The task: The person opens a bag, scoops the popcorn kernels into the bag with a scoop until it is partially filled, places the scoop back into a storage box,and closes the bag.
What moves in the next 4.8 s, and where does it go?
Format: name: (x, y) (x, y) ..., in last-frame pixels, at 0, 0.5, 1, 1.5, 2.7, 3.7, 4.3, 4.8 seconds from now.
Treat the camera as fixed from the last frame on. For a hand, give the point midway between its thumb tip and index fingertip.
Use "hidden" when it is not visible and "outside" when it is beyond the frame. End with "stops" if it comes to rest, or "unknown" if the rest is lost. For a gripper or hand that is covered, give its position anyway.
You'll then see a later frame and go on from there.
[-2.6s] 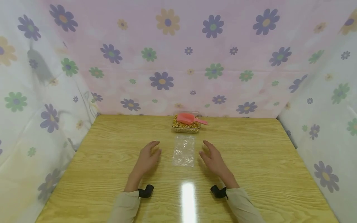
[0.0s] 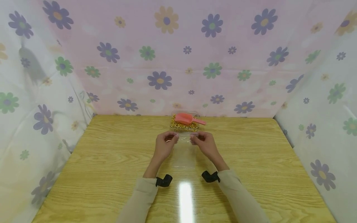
clear plastic zip bag: (185, 151) (182, 148) (180, 149) (182, 148) (180, 147) stops
left hand: (175, 135) (172, 134) (170, 134) (174, 134) (175, 136) (172, 140) (167, 135) (173, 142)
right hand: (187, 136) (185, 138) (184, 138) (183, 137) (177, 141) (183, 137) (178, 139) (178, 136)

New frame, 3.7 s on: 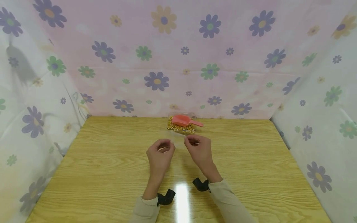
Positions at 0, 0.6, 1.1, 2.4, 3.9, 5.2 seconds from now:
left hand: (169, 142) (164, 138) (170, 144) (167, 142) (166, 144) (161, 141)
right hand: (180, 139) (176, 141) (175, 138) (177, 142) (191, 138) (195, 122)

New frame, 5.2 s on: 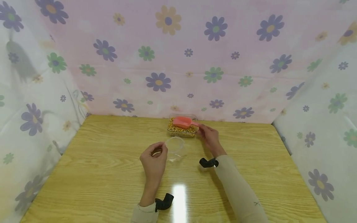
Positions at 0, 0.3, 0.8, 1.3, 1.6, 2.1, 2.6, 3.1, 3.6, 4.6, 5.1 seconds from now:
pink plastic scoop: (186, 123) (189, 122) (189, 121) (195, 120) (196, 123) (195, 125) (194, 127) (194, 128) (193, 127) stops
right hand: (196, 125) (198, 123) (196, 120) (198, 117) (199, 118) (200, 121) (201, 125) (201, 127) stops

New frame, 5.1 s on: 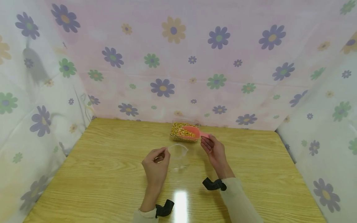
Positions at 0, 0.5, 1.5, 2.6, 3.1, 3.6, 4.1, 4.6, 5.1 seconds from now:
pink plastic scoop: (194, 133) (192, 140) (191, 149) (189, 151) (189, 151) (188, 152) (190, 152) (203, 141) (200, 133)
right hand: (205, 134) (204, 137) (204, 142) (200, 143) (199, 144) (195, 145) (198, 145) (212, 136) (204, 131)

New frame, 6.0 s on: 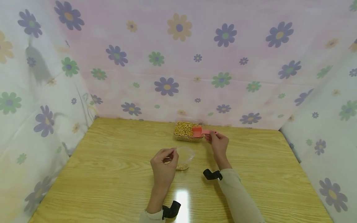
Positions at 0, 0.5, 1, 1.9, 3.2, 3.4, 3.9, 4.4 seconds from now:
pink plastic scoop: (201, 132) (200, 132) (198, 132) (198, 130) (193, 146) (193, 149) (195, 151) (197, 150)
right hand: (206, 130) (206, 133) (206, 133) (207, 133) (206, 144) (205, 147) (209, 150) (211, 149)

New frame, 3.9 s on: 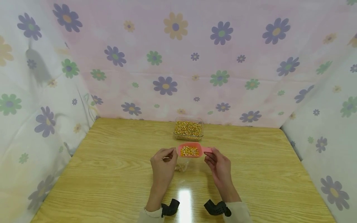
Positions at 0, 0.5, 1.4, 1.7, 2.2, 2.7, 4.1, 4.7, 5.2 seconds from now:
pink plastic scoop: (194, 150) (196, 149) (194, 153) (194, 152) (193, 150) (194, 150) (208, 126) (201, 128) (199, 129)
right hand: (208, 148) (210, 147) (207, 149) (206, 147) (203, 145) (203, 145) (215, 123) (205, 123) (204, 128)

